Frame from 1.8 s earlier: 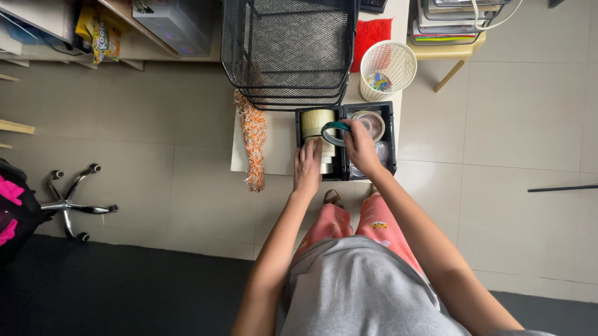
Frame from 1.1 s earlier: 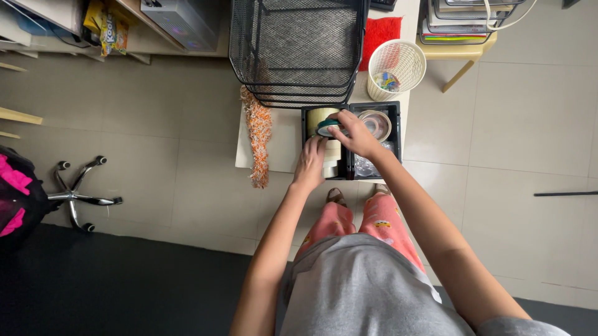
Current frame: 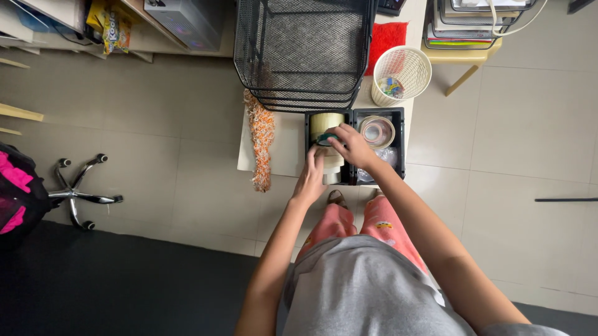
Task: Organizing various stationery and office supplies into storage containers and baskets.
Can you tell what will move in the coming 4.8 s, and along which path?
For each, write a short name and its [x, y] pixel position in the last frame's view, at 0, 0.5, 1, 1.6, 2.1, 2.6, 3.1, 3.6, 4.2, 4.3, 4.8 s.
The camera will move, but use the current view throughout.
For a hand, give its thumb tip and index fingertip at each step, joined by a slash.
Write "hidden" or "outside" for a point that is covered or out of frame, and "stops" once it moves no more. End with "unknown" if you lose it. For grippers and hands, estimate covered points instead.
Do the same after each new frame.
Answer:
left hand: [327, 181]/[325, 150] [339, 185]/[321, 152] [339, 171]/[318, 139] [340, 164]/[316, 135] [342, 174]/[329, 138] [344, 175]/[326, 139] [342, 172]/[327, 141] [343, 170]/[325, 140] [338, 173]/[320, 138] [338, 179]/[313, 142] [338, 177]/[310, 141]
right hand: [329, 139]/[328, 133] [325, 144]/[319, 135] [323, 151]/[322, 124] [342, 145]/[336, 131] [336, 147]/[340, 133] [342, 159]/[337, 139] [332, 147]/[335, 139] [334, 141]/[334, 138] [343, 150]/[340, 146] [343, 158]/[339, 144] [326, 167]/[336, 138]

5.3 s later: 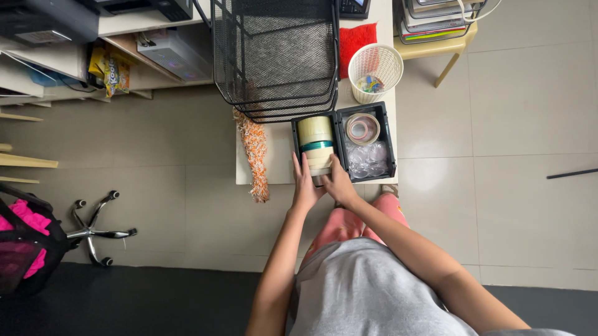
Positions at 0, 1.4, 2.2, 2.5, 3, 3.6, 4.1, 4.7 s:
white tape roll: [320, 171] [318, 169] [315, 172] [311, 177] [307, 180] [314, 172] [313, 176] [308, 177]
silver-gray tape roll: [319, 180] [319, 178] [314, 181] [310, 199] stops
left hand: [330, 184]/[302, 153] [328, 182]/[298, 151] [329, 184]/[300, 153] [326, 179]/[307, 156] [320, 176]/[303, 155] [319, 175]/[311, 159] [321, 180]/[312, 165] [320, 184]/[308, 168]
right hand: [322, 175]/[335, 152] [332, 179]/[330, 161] [329, 181]/[329, 154] [325, 172]/[320, 157] [324, 175]/[322, 158] [339, 160]/[342, 140] [332, 157]/[332, 140] [316, 164]/[318, 152]

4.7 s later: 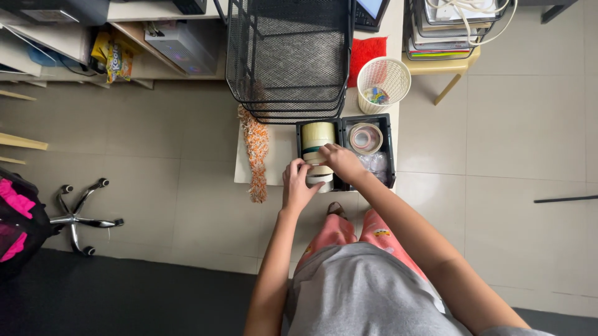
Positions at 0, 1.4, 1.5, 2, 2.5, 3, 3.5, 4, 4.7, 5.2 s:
green tape roll: [314, 149] [314, 149] [314, 149] [314, 149] [314, 149] [324, 156] [326, 156] [328, 157] [327, 156] [324, 154]
pair of beige masking tape rolls: [317, 159] [324, 163] [325, 163] [322, 165] [320, 168] [319, 171] [321, 173] [322, 175] [319, 174] [316, 171]
white tape roll: [320, 172] [327, 182] stops
left hand: [323, 184]/[312, 168] [322, 193]/[321, 170] [321, 194]/[323, 171] [319, 173]/[313, 156] [303, 163]/[312, 153] [311, 164]/[310, 157] [312, 158]/[313, 159] [317, 158]/[317, 160] [317, 155]/[316, 157] [319, 158]/[327, 150]
right hand: [321, 165]/[323, 153] [332, 156]/[330, 153] [334, 157]/[330, 155] [329, 172]/[324, 157] [335, 175]/[328, 158] [336, 178]/[330, 166] [337, 179]/[331, 167] [337, 180]/[330, 166] [334, 179]/[326, 165] [328, 177]/[320, 161]

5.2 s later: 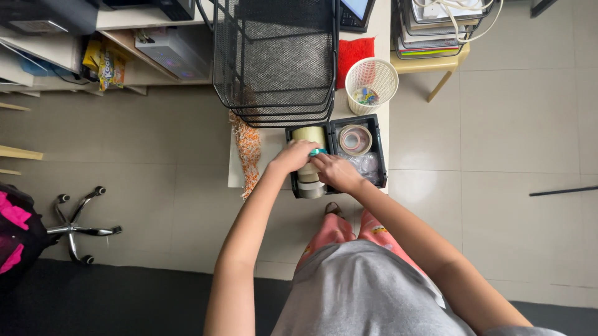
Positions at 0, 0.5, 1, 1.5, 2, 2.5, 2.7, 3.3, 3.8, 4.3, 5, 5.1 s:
pair of beige masking tape rolls: [308, 169] [309, 170] [314, 166] [316, 163] [314, 161] stops
white tape roll: [309, 182] [305, 179] [307, 177] [309, 175] [311, 170] [310, 172] [310, 171] [312, 168] stops
left hand: [312, 156]/[319, 148] [311, 184]/[314, 149] [312, 173]/[313, 147] [311, 170]/[313, 146] [318, 169]/[306, 143] [319, 170]/[301, 142] [319, 172]/[305, 147] [328, 187]/[306, 151] [320, 193]/[300, 153] [307, 189]/[299, 159] [309, 183]/[297, 159] [307, 183]/[297, 160]
right hand: [321, 175]/[312, 159] [317, 176]/[311, 161] [319, 201]/[309, 180] [317, 195]/[308, 180] [324, 176]/[318, 154] [326, 176]/[321, 155] [324, 173]/[321, 153] [320, 178]/[319, 147] [325, 195]/[330, 164] [327, 187]/[325, 165] [320, 179]/[327, 154] [321, 182]/[327, 153]

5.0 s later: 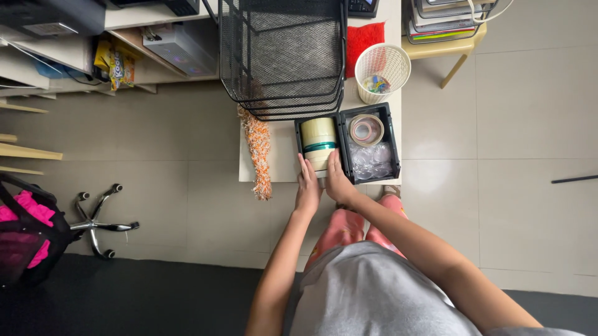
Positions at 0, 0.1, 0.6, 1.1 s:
left hand: [316, 183]/[304, 159] [314, 183]/[304, 160] [331, 188]/[307, 160] [339, 193]/[331, 158]
right hand: [328, 179]/[334, 153] [329, 181]/[335, 153] [334, 173]/[331, 147] [349, 154]/[351, 143]

